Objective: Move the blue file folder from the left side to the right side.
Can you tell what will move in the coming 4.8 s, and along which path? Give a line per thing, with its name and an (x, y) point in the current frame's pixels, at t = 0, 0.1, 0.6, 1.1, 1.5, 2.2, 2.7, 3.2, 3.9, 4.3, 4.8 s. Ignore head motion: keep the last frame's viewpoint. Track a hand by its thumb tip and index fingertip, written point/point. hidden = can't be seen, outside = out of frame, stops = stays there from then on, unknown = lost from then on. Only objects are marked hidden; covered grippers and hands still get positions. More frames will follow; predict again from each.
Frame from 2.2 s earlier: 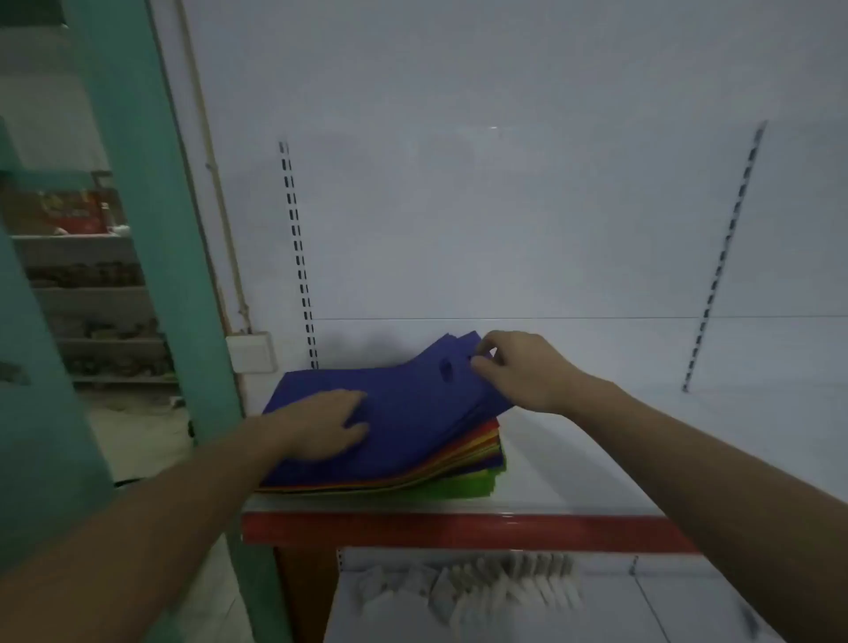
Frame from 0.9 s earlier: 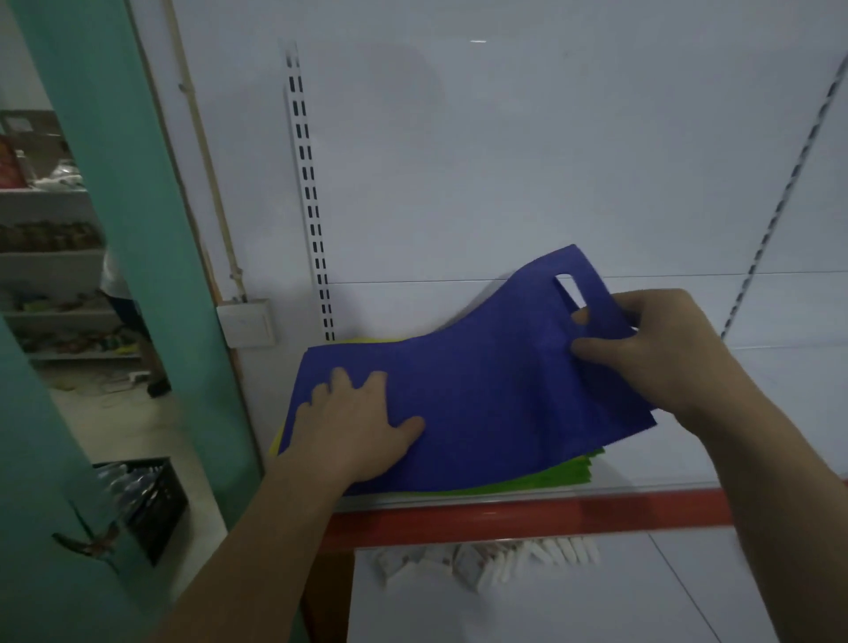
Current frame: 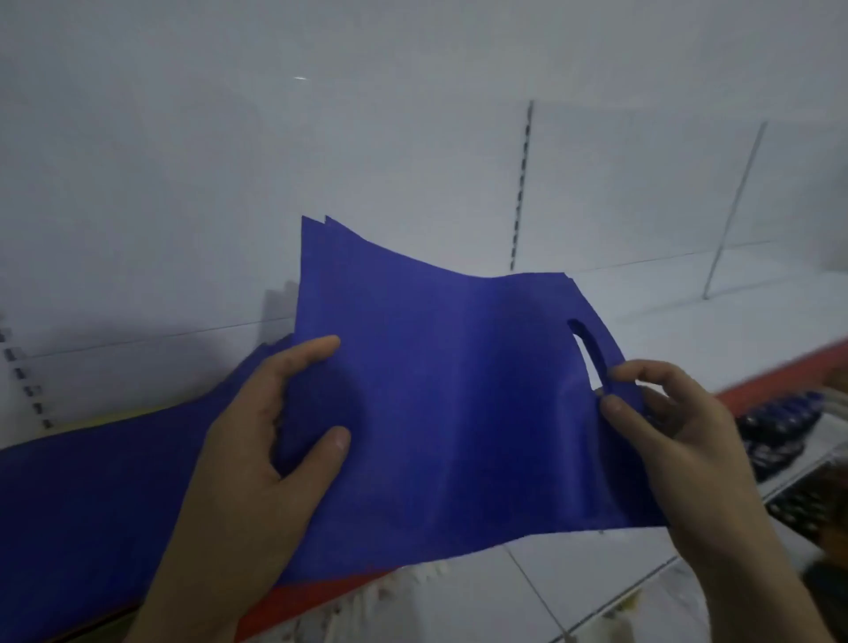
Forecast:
blue file folder with handle slot: (457, 404) (520, 406) (733, 382) (601, 391) (529, 396) (543, 389) stops
blue file folder with handle slot: (93, 504) (93, 504) (93, 504) (93, 504) (93, 504) (93, 504) (158, 495) (142, 496) (126, 499) (176, 479) (236, 388)
left hand: (353, 434)/(342, 347) (438, 429)/(445, 350) (691, 354)/(669, 327) (567, 362)/(570, 361) (512, 394)/(486, 386) (444, 387)/(382, 356) (133, 514)/(105, 489) (109, 558)/(93, 501) (141, 528)/(104, 481) (166, 542)/(97, 459) (89, 453)/(39, 414)
right hand: (606, 396)/(607, 379) (681, 407)/(679, 389) outside (697, 341)/(692, 334) (624, 359)/(607, 351) (528, 355)/(505, 323) (301, 394)/(296, 386) (361, 410)/(353, 388) (297, 423)/(304, 403) (313, 417)/(308, 384) (382, 370)/(372, 358)

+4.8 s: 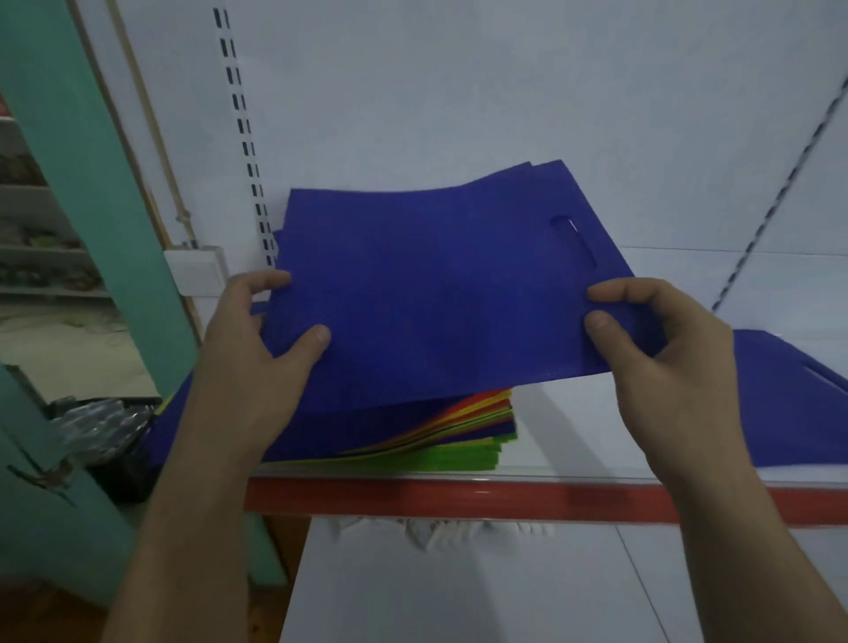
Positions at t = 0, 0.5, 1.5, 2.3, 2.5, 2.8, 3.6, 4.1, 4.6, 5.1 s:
blue file folder with handle slot: (450, 292) (739, 316) (782, 399) (715, 382) (715, 382) (715, 382) (715, 382) (715, 382) (715, 382) hidden
blue file folder with handle slot: (344, 431) (344, 431) (344, 431) (344, 431) (356, 362) (382, 354) (391, 352) (466, 295) (672, 319) (744, 392)
left hand: (321, 317)/(293, 273) (666, 325)/(680, 297) (749, 403)/(711, 373) (373, 377)/(335, 353) (344, 391)/(325, 388) (384, 391)/(366, 364) (333, 390)/(301, 339) (333, 303)/(329, 262) (604, 294)/(643, 264) (713, 394)/(734, 380)
right hand: (598, 312)/(592, 296) outside outside (543, 324)/(517, 293) (484, 331)/(487, 301) (521, 321)/(526, 294) (490, 331)/(492, 298) (603, 291)/(622, 264) outside outside

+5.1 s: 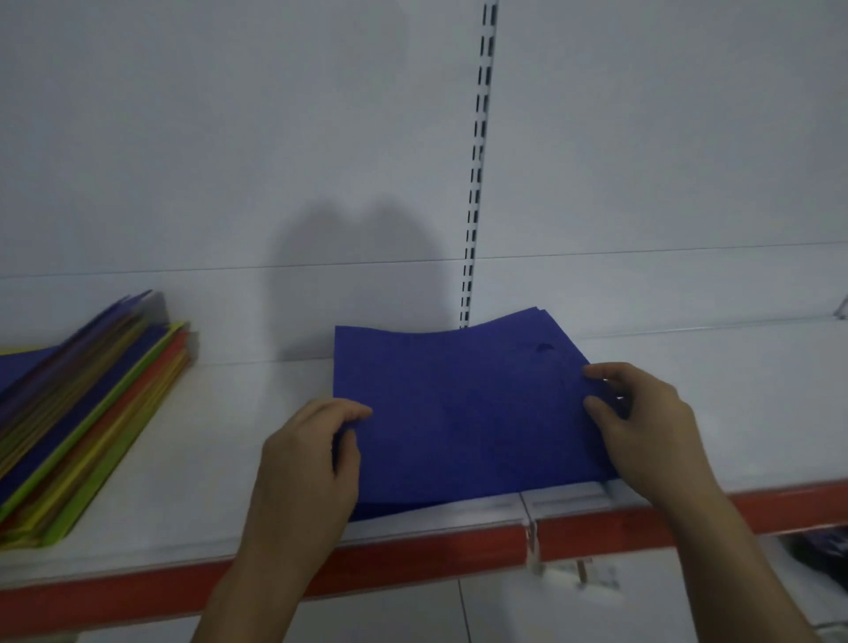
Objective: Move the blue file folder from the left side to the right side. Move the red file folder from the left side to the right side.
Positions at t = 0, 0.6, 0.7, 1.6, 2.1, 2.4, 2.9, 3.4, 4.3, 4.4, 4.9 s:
blue file folder with handle slot: (33, 369) (33, 369) (33, 369) outside (8, 428) (75, 416) (91, 387) (275, 378) (466, 416) (463, 416) (487, 394)
left hand: (348, 434)/(370, 415) (349, 407)/(328, 368) (294, 394)/(270, 339) outside outside outside outside outside (395, 420)/(362, 382) (398, 421)/(357, 380) (172, 382)/(165, 326)
right hand: (589, 401)/(582, 376) (513, 368)/(517, 331) (456, 357)/(466, 311) outside/(5, 339) outside/(29, 346) (44, 387)/(50, 349) (47, 365)/(19, 353) (330, 376)/(328, 326) (594, 412)/(588, 389) (588, 413)/(587, 385) (380, 379)/(393, 322)

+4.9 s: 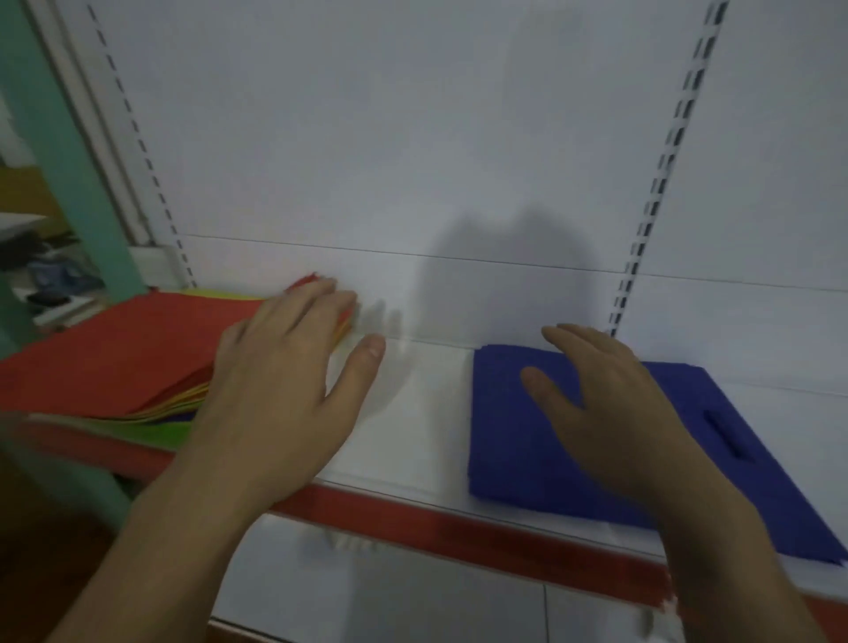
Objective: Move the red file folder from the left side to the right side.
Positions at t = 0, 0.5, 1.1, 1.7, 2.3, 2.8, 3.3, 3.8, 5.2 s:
red file folder with handle slot: (132, 351) (132, 351) (112, 340) (143, 337) (157, 330) (135, 292) (341, 307) outside outside
left hand: (374, 335)/(363, 290) (91, 346)/(119, 320) (82, 355)/(135, 337) (129, 360)/(145, 334) (125, 360)/(113, 317) (61, 299)/(71, 261) (223, 330)/(235, 277) (670, 419)/(699, 376) outside
right hand: (526, 372)/(542, 321) (257, 335)/(300, 298) (239, 320)/(240, 292) (224, 315)/(242, 304) (226, 327)/(215, 295) (240, 293)/(222, 286) (517, 374)/(525, 326) outside outside

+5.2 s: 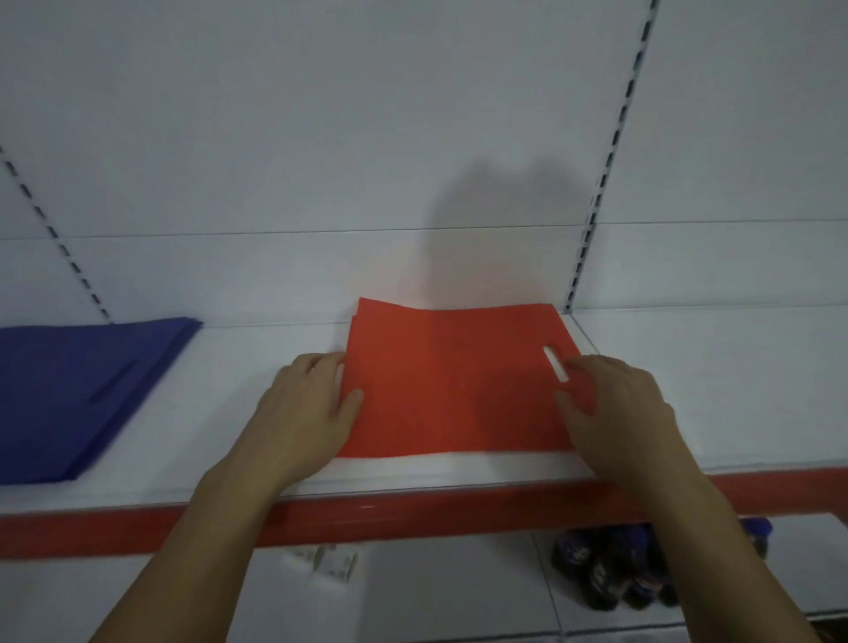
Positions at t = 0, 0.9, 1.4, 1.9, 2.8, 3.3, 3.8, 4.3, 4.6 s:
red file folder with handle slot: (457, 381) hidden hidden hidden hidden hidden hidden (635, 362) (635, 362)
left hand: (361, 387)/(344, 345) outside outside outside outside outside outside outside outside
right hand: (553, 394)/(562, 364) outside outside outside outside outside outside outside outside

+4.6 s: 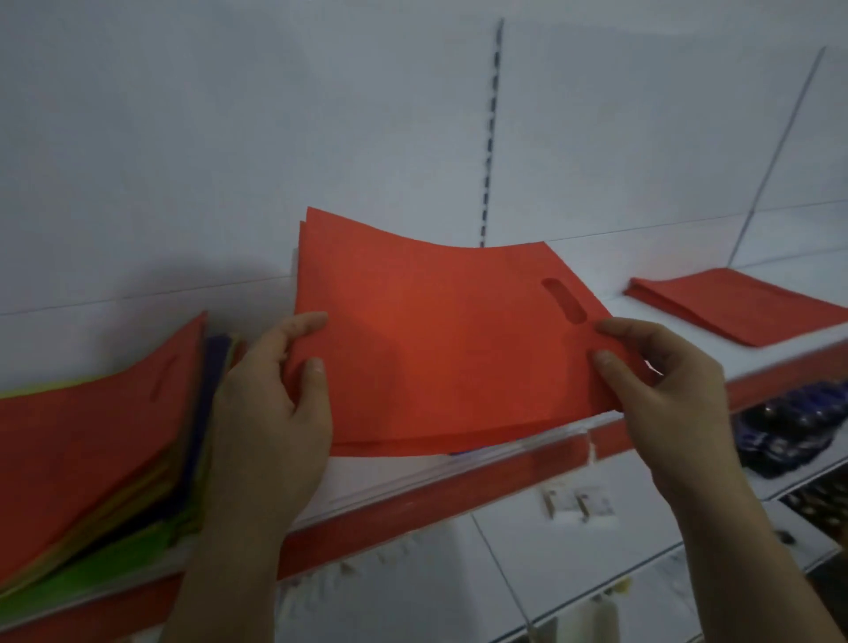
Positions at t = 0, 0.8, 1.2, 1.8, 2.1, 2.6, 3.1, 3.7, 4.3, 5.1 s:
red file folder with handle slot: (444, 342) (740, 308) (762, 288) (763, 298) (767, 302) (767, 302) hidden hidden hidden hidden
red file folder with handle slot: (80, 457) (80, 457) (80, 457) (80, 457) (80, 457) (80, 457) (80, 457) (80, 457) (80, 457) (108, 437)
left hand: (312, 357)/(325, 313) (668, 322)/(662, 289) (726, 305)/(709, 272) (749, 323)/(711, 303) (755, 319)/(712, 304) (720, 353)/(681, 326) outside outside outside outside
right hand: (598, 352)/(598, 323) (843, 323)/outside (844, 289)/(839, 266) (824, 292)/(811, 282) (824, 294)/(810, 282) (746, 317)/(727, 305) (643, 458)/(595, 409) (246, 504)/(215, 440) (109, 423)/(131, 420) (163, 401)/(183, 369)

